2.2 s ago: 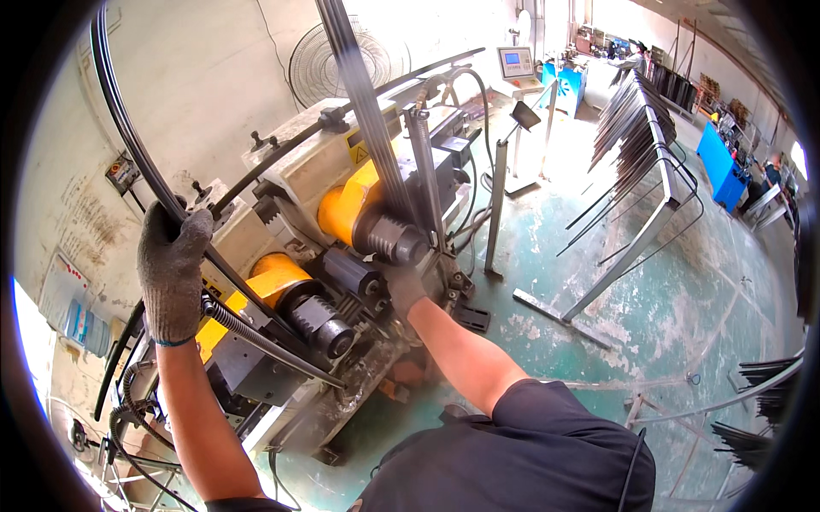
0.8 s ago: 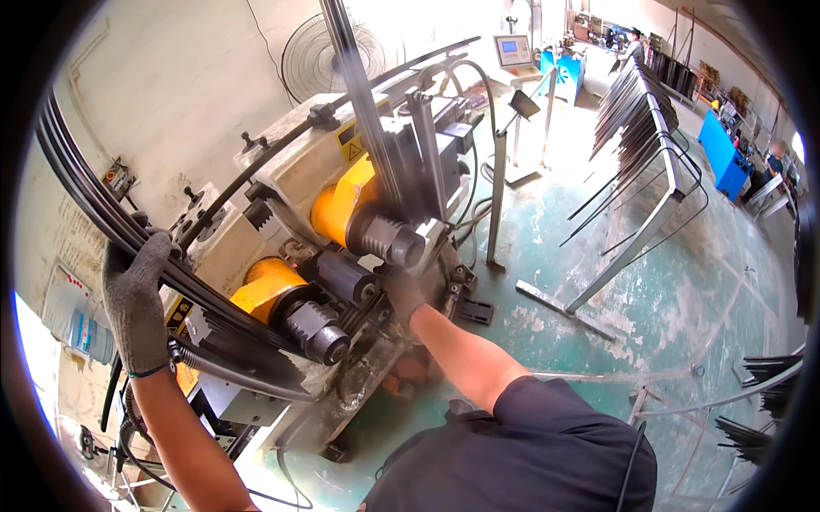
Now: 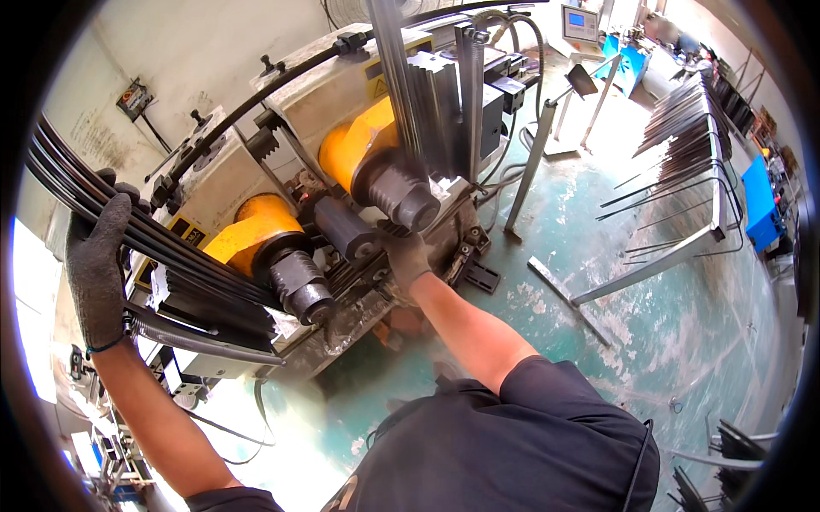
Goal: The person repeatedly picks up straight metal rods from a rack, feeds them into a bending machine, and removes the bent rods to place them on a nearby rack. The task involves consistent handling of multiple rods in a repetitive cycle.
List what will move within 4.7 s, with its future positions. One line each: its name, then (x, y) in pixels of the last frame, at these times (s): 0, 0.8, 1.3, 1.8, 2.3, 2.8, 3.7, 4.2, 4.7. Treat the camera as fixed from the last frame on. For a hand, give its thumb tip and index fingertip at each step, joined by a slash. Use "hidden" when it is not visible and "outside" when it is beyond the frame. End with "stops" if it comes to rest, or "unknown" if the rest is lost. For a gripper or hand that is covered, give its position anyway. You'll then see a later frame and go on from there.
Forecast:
bundle of dark metal rods: (359, 273) (399, 288) (681, 321) (721, 221) hidden hidden hidden hidden hidden
left hand: (119, 197)/(118, 178) (85, 332)/(92, 316) (387, 410)/(397, 403) (573, 344)/(567, 336) (559, 382)/(547, 380) outside outside outside outside
right hand: (377, 231)/(379, 231) (404, 248)/(401, 245) (672, 282)/(668, 286) (722, 213)/(725, 214) (685, 221)/(687, 218) (521, 371)/(516, 359) outside outside outside

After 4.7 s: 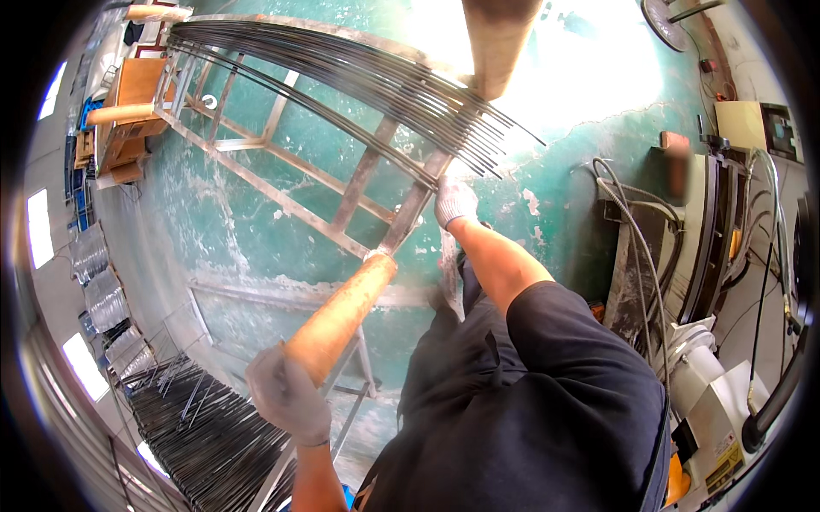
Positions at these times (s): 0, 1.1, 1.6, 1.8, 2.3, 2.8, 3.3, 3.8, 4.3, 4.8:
bundle of dark metal rods: (307, 102) (306, 96) (302, 150) (335, 266) (469, 479) outside outside outside outside outside
left hand: (287, 363)/(285, 355) (284, 364)/(282, 352) (317, 380)/(316, 378) (437, 369)/(434, 361) (433, 303)/(438, 310) (537, 474)/(543, 468) (650, 501)/(657, 496) (723, 367)/(715, 374) (705, 410)/(696, 414) (731, 340)/(728, 346)
right hand: (446, 192)/(444, 190) (448, 173)/(446, 163) (461, 241)/(473, 240) (512, 328)/(522, 326) (530, 452)/(531, 455) (549, 488)/(555, 489) (575, 497)/(577, 494) (598, 503)/(599, 497) (619, 483)/(618, 477) (616, 466)/(614, 461)

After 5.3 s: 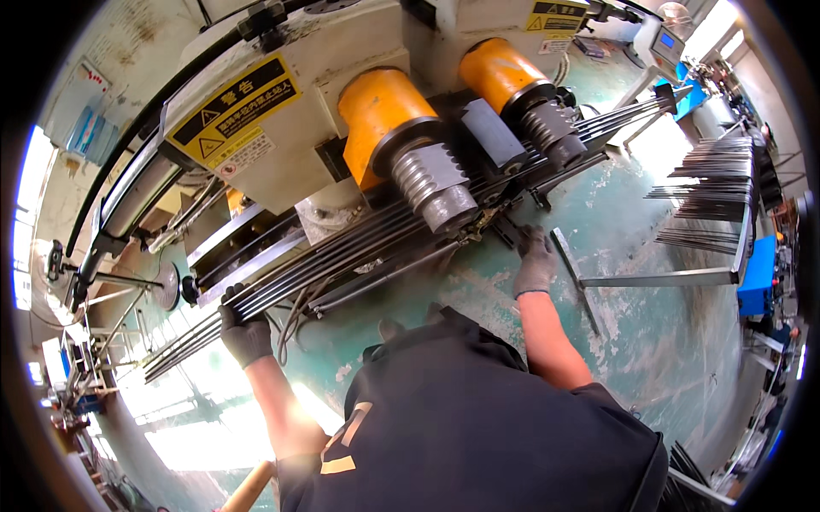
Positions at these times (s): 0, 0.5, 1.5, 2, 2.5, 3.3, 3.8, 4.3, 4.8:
bundle of dark metal rods: (416, 215) (409, 219) (359, 237) (425, 220) (470, 195) (470, 195) (470, 195) (481, 185) (486, 185)
left hand: (223, 303)/(230, 290) (264, 278)/(280, 265) (138, 375)/(150, 359) (140, 363)/(151, 348) (227, 373)/(245, 364) (329, 331)/(330, 324) (254, 316)/(268, 303) (144, 331)/(158, 281) (102, 80)/(131, 64)
right hand: (539, 226)/(527, 225) (525, 228)/(515, 230) (450, 321)/(450, 326) (449, 332)/(454, 338) (466, 300)/(470, 301) (490, 303)/(497, 304) (503, 239)/(505, 235) (530, 156)/(513, 153) (504, 160)/(506, 128)

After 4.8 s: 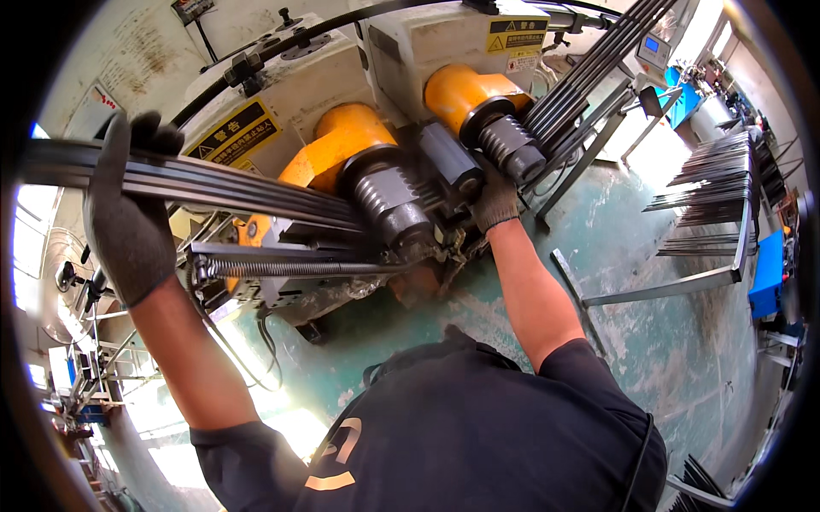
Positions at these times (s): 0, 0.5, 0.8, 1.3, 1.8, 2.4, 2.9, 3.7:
left hand: (117, 126)/(137, 113) outside outside outside outside (277, 39)/(271, 17) (268, 51)/(263, 22) (262, 55)/(258, 43)
right hand: (475, 180)/(474, 149) (474, 159)/(471, 159) (476, 155)/(470, 157) (463, 187)/(470, 149) (472, 182)/(469, 151) (473, 169)/(468, 164) (468, 181)/(460, 177) (458, 175)/(448, 174)

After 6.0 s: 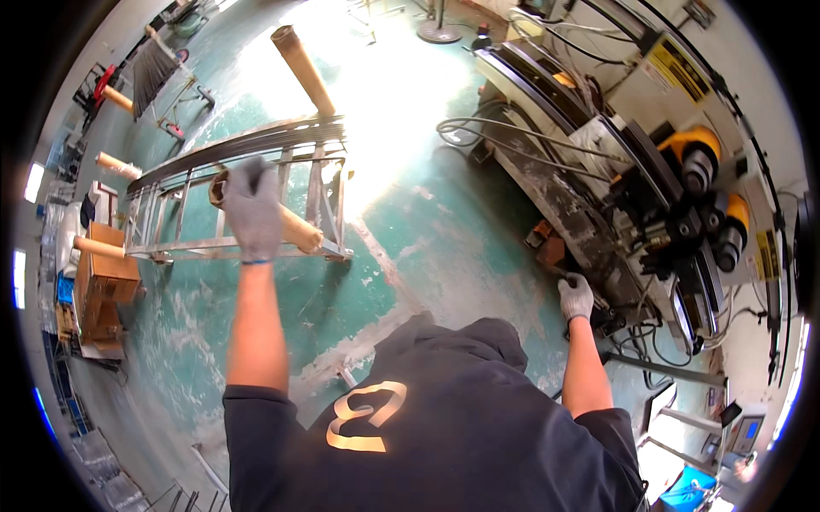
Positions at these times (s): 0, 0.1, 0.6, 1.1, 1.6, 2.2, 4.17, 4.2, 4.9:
bundle of dark metal rods: hidden hidden hidden (242, 146) (231, 165) (254, 151) (637, 181) (640, 180) (671, 176)
left hand: (279, 182)/(274, 173) (228, 163)/(221, 158) (214, 179)/(215, 186) (207, 208)/(212, 212) (207, 208)/(213, 212) (294, 171)/(292, 165) (522, 48)/(533, 55) (523, 46)/(534, 52) (570, 75)/(575, 86)
right hand: (562, 292)/(568, 286) (533, 251)/(540, 244) (363, 181)/(365, 159) (327, 167)/(326, 143) (323, 178)/(330, 179) (407, 182)/(420, 182) (681, 262)/(679, 261) (684, 260)/(681, 260) (694, 236)/(691, 235)

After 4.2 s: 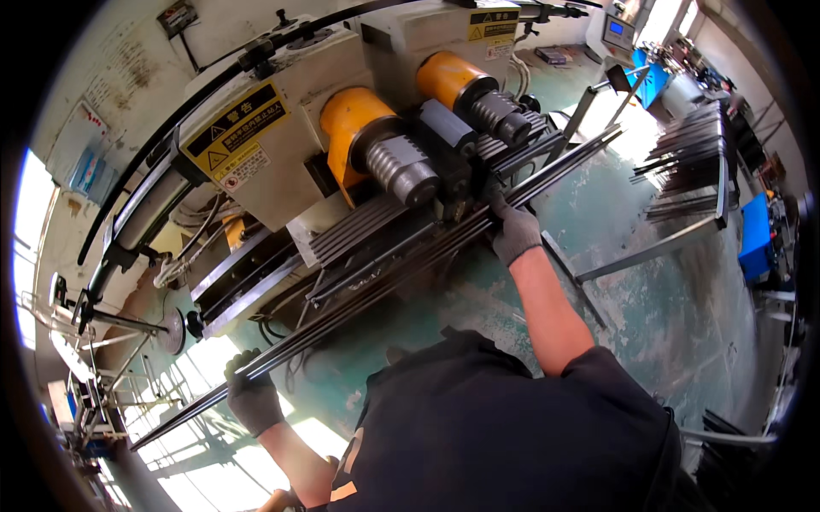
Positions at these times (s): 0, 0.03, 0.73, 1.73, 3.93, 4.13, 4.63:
bundle of dark metal rods: (404, 266) (402, 262) (398, 201) (395, 232) (347, 260) (393, 223) (440, 227)
left hand: (228, 372)/(233, 358) (223, 369)/(229, 355) (250, 301)/(263, 292) (222, 319)/(228, 307) (136, 385)/(153, 366) (140, 379)/(156, 363) (141, 401)/(153, 387)
right hand: (499, 195)/(495, 194) (497, 190)/(494, 190) (468, 160)/(463, 159) (507, 207)/(499, 210) (449, 342)/(456, 347) (458, 349)/(467, 353) (436, 312)/(444, 311)

